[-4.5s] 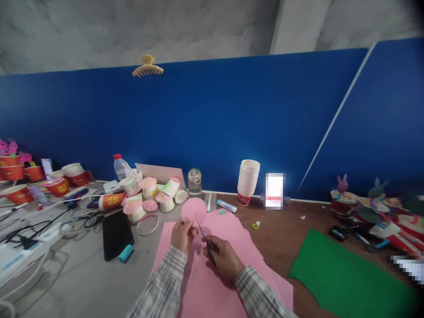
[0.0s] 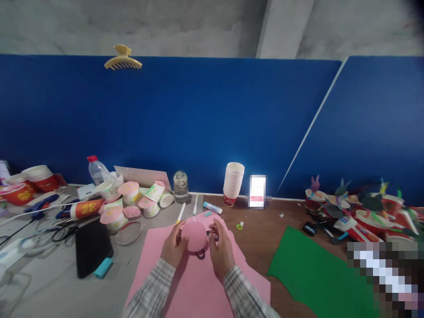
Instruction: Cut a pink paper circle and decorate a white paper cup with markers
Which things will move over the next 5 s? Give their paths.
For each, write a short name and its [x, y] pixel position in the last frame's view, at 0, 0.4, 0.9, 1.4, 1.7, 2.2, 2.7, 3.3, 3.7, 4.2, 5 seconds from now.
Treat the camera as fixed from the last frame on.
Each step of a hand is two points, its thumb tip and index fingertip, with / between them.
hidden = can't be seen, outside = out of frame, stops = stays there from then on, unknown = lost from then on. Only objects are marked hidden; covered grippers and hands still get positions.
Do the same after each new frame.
pink paper circle: [194, 236] [194, 247] [190, 250] [190, 257] [197, 267] [192, 276] [188, 282] stops
blue and white glue stick: [213, 208] [213, 208] [213, 208] [207, 202] [219, 209] [213, 263] [199, 275] [196, 278] [194, 281] [200, 283] [198, 280]
left hand: [187, 237]/[185, 222] [188, 239]/[189, 228] [188, 245]/[196, 233] [191, 244]/[199, 235] [193, 264]/[207, 252] [187, 270]/[196, 268] [183, 285]/[195, 279] [187, 281]/[192, 281] [189, 282]/[191, 286] [189, 281]/[198, 281] [187, 282]/[196, 278]
right hand: [212, 236]/[212, 219] [220, 228]/[218, 220] [216, 208]/[215, 202] [207, 200]/[206, 195] [216, 213]/[214, 204] [209, 270]/[211, 259] [199, 286]/[196, 269] [196, 290]/[189, 277] [197, 290]/[186, 291] [198, 289]/[194, 284] [199, 286]/[194, 285]

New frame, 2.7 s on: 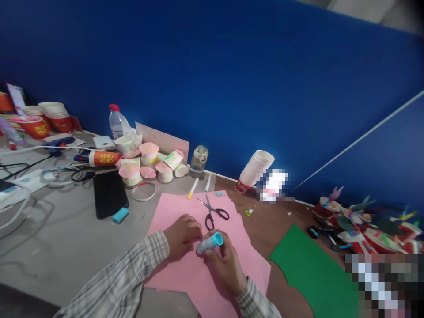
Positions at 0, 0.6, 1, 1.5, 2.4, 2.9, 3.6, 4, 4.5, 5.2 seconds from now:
blue and white glue stick: [209, 243] [206, 245] [205, 247] [212, 250] [209, 247] [212, 242] [215, 236] [216, 246] [209, 240] [211, 240]
right hand: [208, 252]/[209, 238] [205, 254]/[201, 242] [206, 254]/[198, 253] [210, 254]/[207, 249] [209, 252]/[205, 250] unknown

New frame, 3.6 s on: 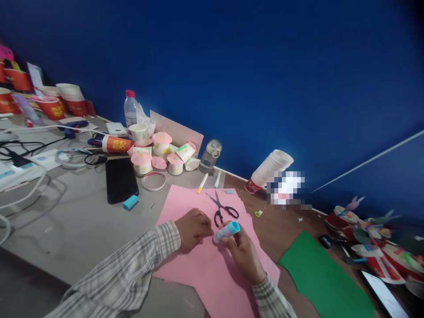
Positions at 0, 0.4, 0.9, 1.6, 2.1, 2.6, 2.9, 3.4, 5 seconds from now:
blue and white glue stick: [227, 232] [227, 243] [220, 236] [222, 236] [220, 246] [223, 233] [227, 242] [224, 232] [251, 187]
right hand: [225, 237]/[223, 228] [227, 245]/[225, 243] [219, 243]/[215, 231] [220, 242]/[219, 230] [221, 250]/[217, 246] [223, 239]/[219, 232] [226, 243]/[224, 239] [223, 239]/[219, 231] [249, 189]/[250, 184]

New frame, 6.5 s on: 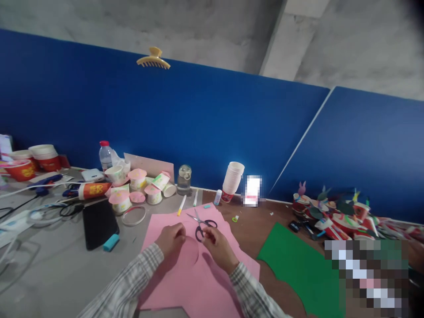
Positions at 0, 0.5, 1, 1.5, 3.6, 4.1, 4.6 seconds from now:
pink paper circle: hidden [201, 235] [197, 234] [199, 233] [197, 232] [194, 228] [201, 236]
right hand: [203, 238]/[201, 231] [212, 230]/[210, 234] [210, 234]/[207, 235] [207, 235]/[207, 235] [211, 229]/[206, 225] [213, 229]/[206, 227] [204, 239]/[203, 236]

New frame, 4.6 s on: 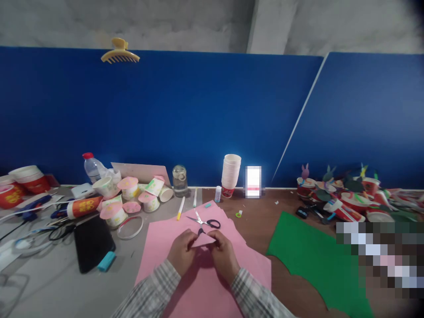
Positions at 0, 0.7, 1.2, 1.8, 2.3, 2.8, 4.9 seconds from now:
pink paper circle: [203, 240] [201, 251] [202, 249] [197, 237] [203, 245] [215, 238] [190, 246]
left hand: [200, 244]/[200, 246] [193, 238]/[197, 235] [195, 232]/[195, 241] [192, 229]/[186, 239] [195, 234]/[192, 247] [157, 211]/[159, 215] unknown
right hand: [207, 243]/[205, 240] [210, 238]/[208, 228] [210, 238]/[210, 226] [216, 233]/[216, 223] [203, 251]/[202, 234] [215, 233]/[210, 229] [236, 164]/[232, 165]

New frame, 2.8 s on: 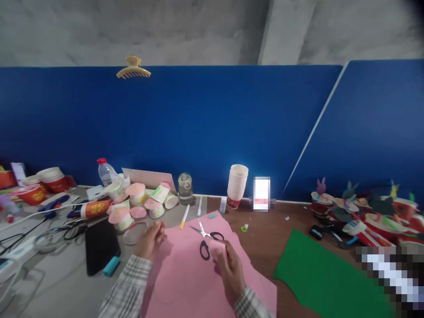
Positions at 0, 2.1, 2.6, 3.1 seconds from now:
pink paper circle: [218, 254] [192, 259] stops
white paper cup: [239, 170] [237, 172] [234, 172] [231, 173]
right hand: [217, 249]/[213, 244] [243, 176]/[238, 176] unknown

